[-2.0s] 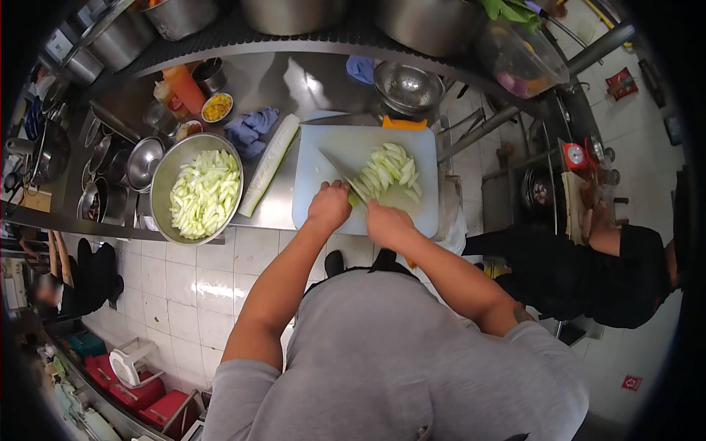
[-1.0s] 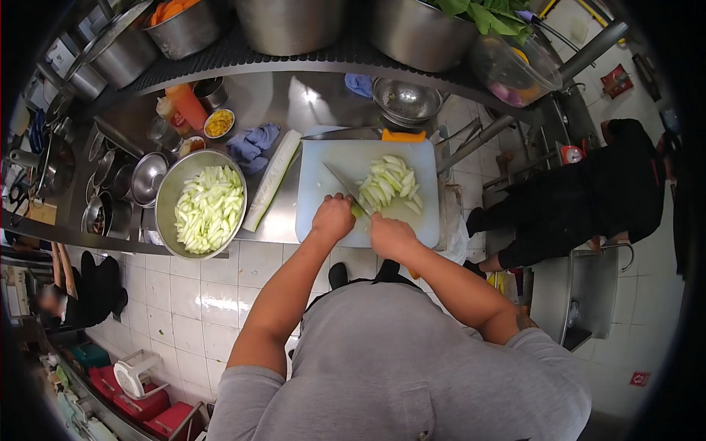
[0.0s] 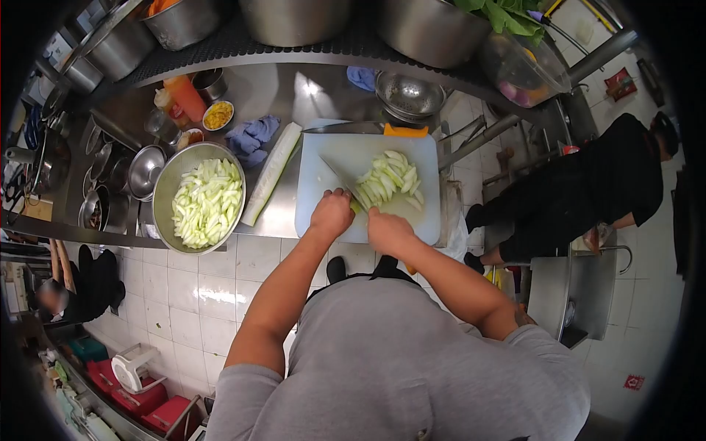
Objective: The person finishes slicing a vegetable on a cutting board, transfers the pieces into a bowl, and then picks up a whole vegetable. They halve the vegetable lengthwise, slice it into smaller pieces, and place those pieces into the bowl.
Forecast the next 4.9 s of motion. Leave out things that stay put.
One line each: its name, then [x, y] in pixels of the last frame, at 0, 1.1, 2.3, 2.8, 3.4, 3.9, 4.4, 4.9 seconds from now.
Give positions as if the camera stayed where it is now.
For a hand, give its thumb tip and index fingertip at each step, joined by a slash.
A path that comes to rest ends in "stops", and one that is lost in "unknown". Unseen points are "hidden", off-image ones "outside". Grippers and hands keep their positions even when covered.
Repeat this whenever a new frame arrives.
chef's knife with orange handle: [359, 197] [355, 204] [345, 203] [345, 206] [344, 208] [345, 207] [345, 212] [382, 190]
short cucumber piece: [354, 205] [350, 208] [347, 213] [345, 213] [343, 212] [340, 210] hidden hidden
left hand: [346, 210]/[345, 200] [344, 213]/[343, 204] [338, 212]/[339, 209] [337, 214]/[338, 211] [337, 215]/[336, 213] [336, 214]/[335, 213] [337, 214]/[334, 213] [348, 209]/[344, 190]
right hand: [378, 226]/[378, 219] [375, 230]/[374, 222] [366, 227]/[365, 220] [363, 230]/[363, 222] [364, 231]/[364, 224] [362, 230]/[364, 222] [360, 236]/[362, 228] [399, 211]/[404, 203]

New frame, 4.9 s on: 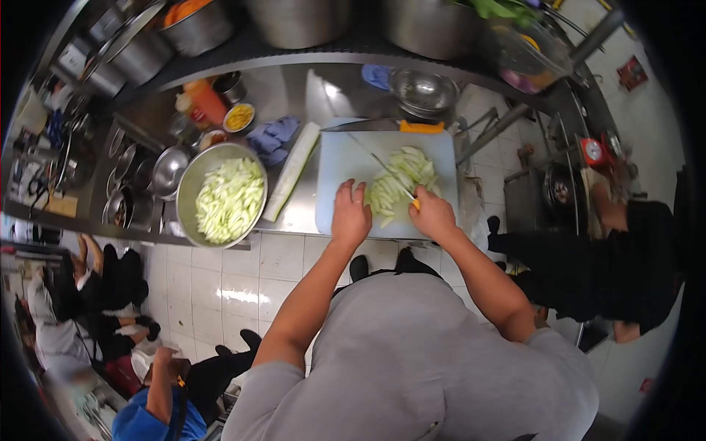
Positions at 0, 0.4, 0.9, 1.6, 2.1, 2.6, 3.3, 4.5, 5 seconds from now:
chef's knife with orange handle: [399, 184] [399, 193] [412, 195] [465, 196] [433, 177] [392, 173] [248, 176] [468, 236] [455, 206]
bunch of cucumber slices: [402, 179] [402, 179] [402, 179] [402, 179] [405, 167] [364, 165] [226, 187] hidden hidden
bunch of cucumber slices: hidden hidden hidden hidden hidden [414, 176] [414, 176] [414, 176] [422, 194]
left hand: [366, 203]/[362, 184] [386, 207]/[391, 184] [400, 211]/[399, 186] [388, 192]/[359, 187] [423, 161]/[403, 147] [373, 163]/[358, 150] [208, 196]/[197, 182] [412, 180]/[387, 158] [414, 198]/[411, 179]
right hand: [416, 205]/[421, 196] [420, 206]/[422, 193] [433, 206]/[432, 195] [477, 213]/[477, 208] [443, 197]/[442, 191] [414, 195]/[413, 189] [266, 183]/[265, 177] [471, 247]/[472, 254] [464, 219]/[464, 223]

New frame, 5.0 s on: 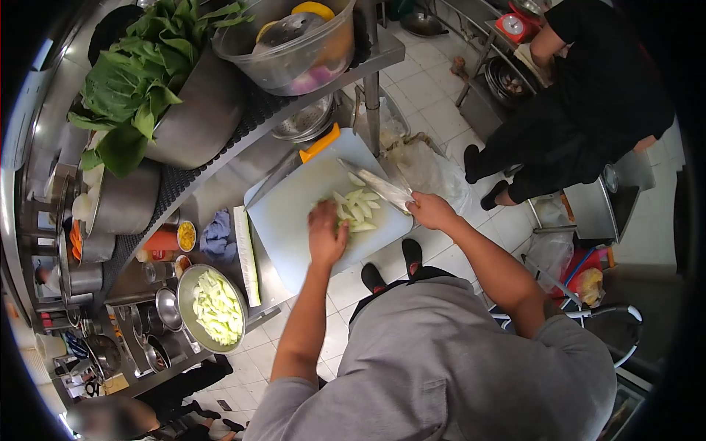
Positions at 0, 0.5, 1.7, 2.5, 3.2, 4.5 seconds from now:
chef's knife with orange handle: [395, 196] [363, 210] [205, 299] [215, 286] [399, 235] [220, 301]
bunch of cucumber slices: [357, 207] [343, 198] [210, 302] hidden hidden hidden
few cucumber slices: hidden [325, 227] [325, 227] [325, 227] [352, 232] [203, 308]
left hand: [347, 222]/[335, 205] [350, 191]/[329, 187] [204, 312]/[186, 298] [212, 321]/[205, 310] [354, 236]/[347, 216] [213, 320]/[196, 302]
right hand: [410, 204]/[416, 205] [378, 226]/[385, 224] [222, 297]/[224, 292] [227, 287]/[234, 279] [407, 245]/[417, 251] [227, 304]/[234, 295]

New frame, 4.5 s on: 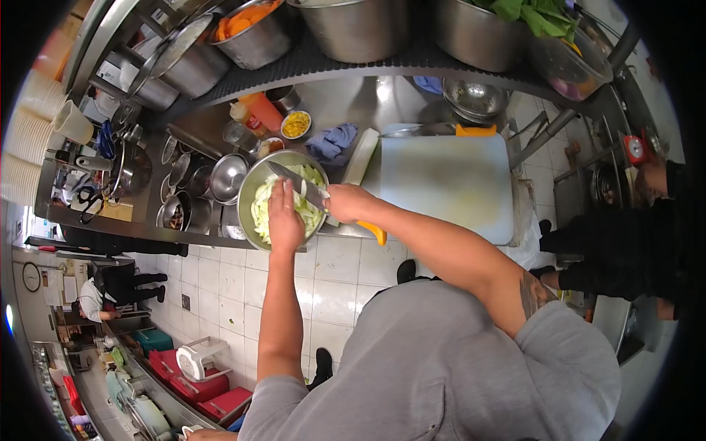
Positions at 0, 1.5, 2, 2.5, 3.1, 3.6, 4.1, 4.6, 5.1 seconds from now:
chef's knife with orange handle: [316, 195] [520, 249] [517, 244] [514, 231] [507, 236] [504, 235] [516, 231] [510, 235] [496, 235]
long peeled cucumber half: [357, 165] [467, 208] [479, 214] [477, 217] [474, 216] [473, 214] [485, 210] [487, 210] [481, 211]
left hand: [291, 209]/[289, 180] [443, 222]/[451, 200] [486, 217]/[488, 202] [486, 216]/[488, 203] [487, 216]/[488, 202] [465, 221]/[469, 200] [480, 221]/[485, 199] [481, 222]/[486, 199] [458, 227]/[459, 207]
right hand: [323, 203]/[332, 200] [521, 264]/[520, 272] [520, 254]/[518, 255] [518, 243]/[516, 244] [511, 250]/[509, 252] [507, 249]/[506, 248] [519, 241]/[519, 242] [514, 245]/[510, 249] [499, 246]/[499, 249]

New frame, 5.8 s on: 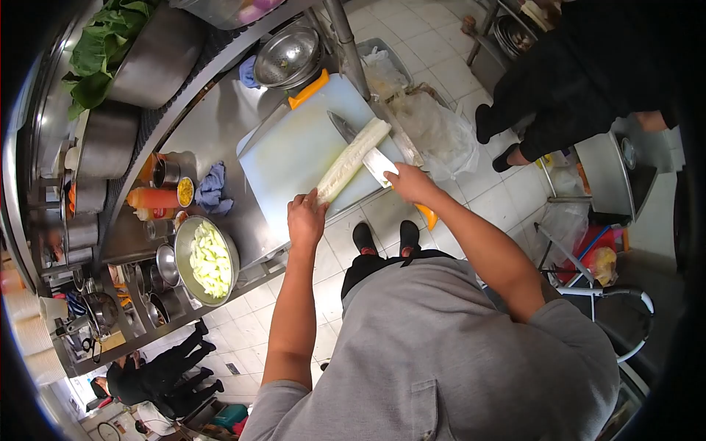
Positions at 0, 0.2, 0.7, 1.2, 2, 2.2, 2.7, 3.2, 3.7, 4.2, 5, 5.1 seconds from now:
chef's knife with orange handle: [378, 165] [378, 175] [375, 174] [361, 187] [347, 206] [349, 213] [353, 229] [409, 225] [492, 210] [474, 195] [374, 150] [356, 141]
long peeled cucumber half: [342, 172] [343, 173] [342, 160] [343, 159] [343, 160] [344, 157] [344, 158] [344, 158] [343, 155] [342, 152] [306, 181] [305, 181]
pale cucumber core strip: hidden hidden hidden hidden hidden hidden [343, 149] [334, 125] [418, 92] [409, 92] hidden hidden
left hand: [326, 205]/[314, 190] [325, 205]/[314, 190] [326, 194]/[316, 181] [321, 196]/[312, 186] [308, 201]/[307, 201] [309, 202]/[308, 203] [306, 196]/[303, 195] [310, 149]/[301, 137] [392, 91]/[392, 64] [335, 181]/[326, 156] [306, 206]/[294, 188] [308, 187]/[298, 171]
right hand: [385, 172]/[395, 172] [386, 188]/[394, 189] [385, 186]/[394, 185] [373, 199]/[382, 198] [359, 214]/[369, 212] [364, 224]/[374, 218] [362, 234]/[370, 231] [433, 236]/[443, 233] [492, 229]/[496, 237] [477, 226]/[481, 226] [394, 164]/[401, 158] [384, 157]/[389, 150]

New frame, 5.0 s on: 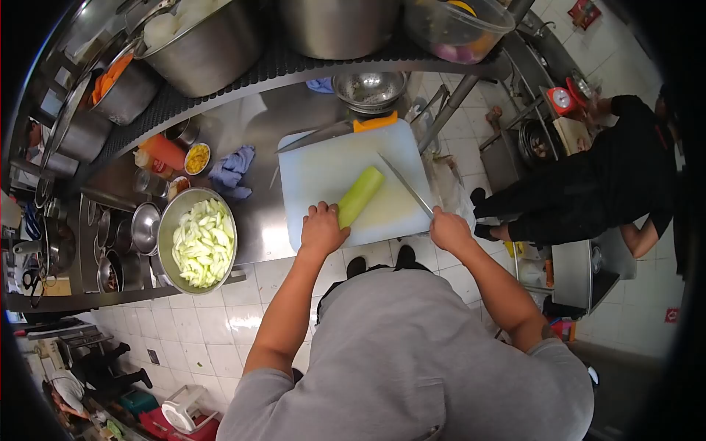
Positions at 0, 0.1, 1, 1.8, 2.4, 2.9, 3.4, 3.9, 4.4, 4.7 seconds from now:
chef's knife with orange handle: [420, 202] [412, 189] [388, 178] [384, 175] [379, 179] [380, 179] [377, 184] [374, 176] [379, 174] [386, 193]
long peeled cucumber half: [351, 205] [350, 205] [338, 211] [338, 207] [335, 217] [341, 207] [343, 206] [342, 207] [335, 217] [332, 208]
left hand: [343, 228]/[335, 206] [352, 211]/[346, 192] [369, 189]/[368, 178] [365, 189]/[365, 180] [365, 192]/[364, 186] [363, 190]/[362, 185] [362, 190]/[362, 185] [363, 193]/[361, 185] [364, 202]/[359, 188] [343, 215]/[332, 194]
right hand: [434, 220]/[440, 217] [432, 211]/[437, 207] [414, 197]/[414, 193] [409, 194]/[408, 189] [406, 195]/[406, 192] [406, 199]/[406, 196] [400, 198]/[400, 195] [398, 200]/[397, 196] [405, 195]/[406, 188] [404, 208]/[407, 205]

